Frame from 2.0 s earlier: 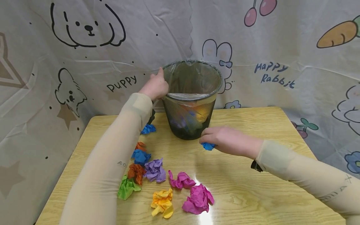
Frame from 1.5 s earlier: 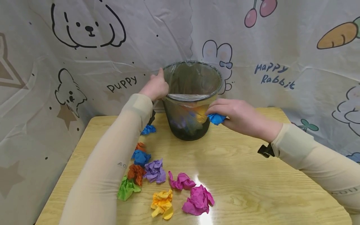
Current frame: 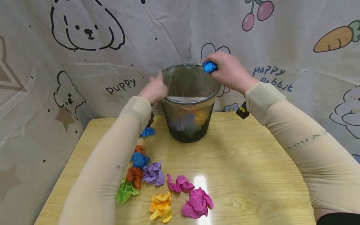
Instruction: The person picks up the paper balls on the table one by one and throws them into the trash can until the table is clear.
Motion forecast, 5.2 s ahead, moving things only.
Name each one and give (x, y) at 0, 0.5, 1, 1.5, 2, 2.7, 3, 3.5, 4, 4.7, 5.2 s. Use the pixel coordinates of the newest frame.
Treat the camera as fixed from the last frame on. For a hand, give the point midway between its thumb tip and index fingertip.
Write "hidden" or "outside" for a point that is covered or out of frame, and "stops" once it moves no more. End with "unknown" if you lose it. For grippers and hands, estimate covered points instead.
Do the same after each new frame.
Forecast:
blue paper ball: (210, 67) (200, 73) (195, 90) (191, 114) hidden hidden hidden hidden hidden hidden hidden
large magenta paper ball: (197, 203) (197, 203) (197, 203) (197, 203) (197, 203) (197, 203) (197, 203) (197, 203) (195, 206) (197, 209) (202, 210)
right hand: (203, 69) (196, 75) (190, 73) (188, 72) (192, 77) (195, 116) (196, 133) (195, 178) (192, 203) (191, 206) (196, 200)

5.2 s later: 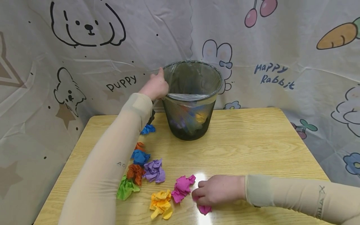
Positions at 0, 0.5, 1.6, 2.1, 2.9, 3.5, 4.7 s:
large magenta paper ball: (204, 208) (205, 207) (208, 180) (211, 149) (214, 89) (203, 71) (192, 112)
right hand: (197, 198) (199, 195) (203, 170) (204, 144) (208, 88) (200, 70) (191, 72)

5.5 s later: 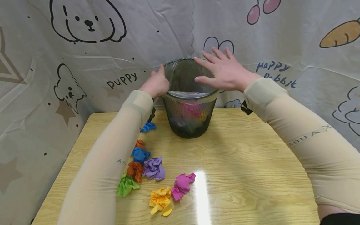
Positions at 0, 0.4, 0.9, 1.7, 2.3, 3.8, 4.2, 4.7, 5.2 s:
small magenta paper ball: (183, 186) (183, 186) (183, 186) (183, 186) (179, 190) (191, 197) (194, 198) (196, 186) (204, 159)
right hand: (192, 70) (197, 82) (198, 107) (187, 170) (177, 186) (186, 191) (188, 191) (192, 179) (199, 156)

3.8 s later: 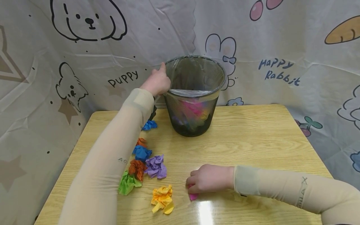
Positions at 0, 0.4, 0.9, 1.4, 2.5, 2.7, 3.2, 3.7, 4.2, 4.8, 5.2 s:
small magenta paper ball: (193, 196) (195, 196) (197, 184) (206, 158) (216, 66) (213, 59) (204, 62) (202, 70) (195, 88) stops
right hand: (188, 190) (189, 190) (193, 178) (200, 155) (210, 68) (206, 59) (198, 63) (196, 70) (195, 66) (196, 67) (198, 71)

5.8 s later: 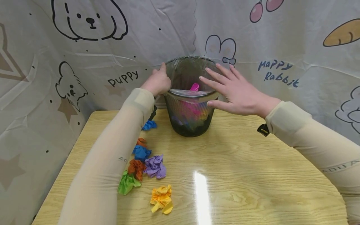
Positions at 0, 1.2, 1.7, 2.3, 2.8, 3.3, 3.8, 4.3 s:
yellow paper ball: (161, 198) (161, 198) (161, 198) (159, 201) (160, 205) (163, 207) (172, 194) (193, 163)
right hand: (200, 91) (182, 164) (166, 195) (154, 205) (155, 205) (159, 205) (170, 191) (190, 163)

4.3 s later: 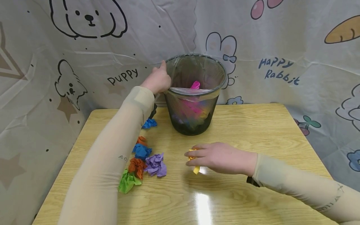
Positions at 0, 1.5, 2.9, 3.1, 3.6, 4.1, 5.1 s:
yellow paper ball: (194, 161) (220, 80) (201, 66) (200, 68) (206, 108) stops
left hand: (161, 69) (161, 70) (161, 69) (161, 69) (161, 70) (161, 70) (156, 60)
right hand: (191, 161) (213, 84) (193, 68) (192, 69) (195, 60) (210, 55) (213, 66)

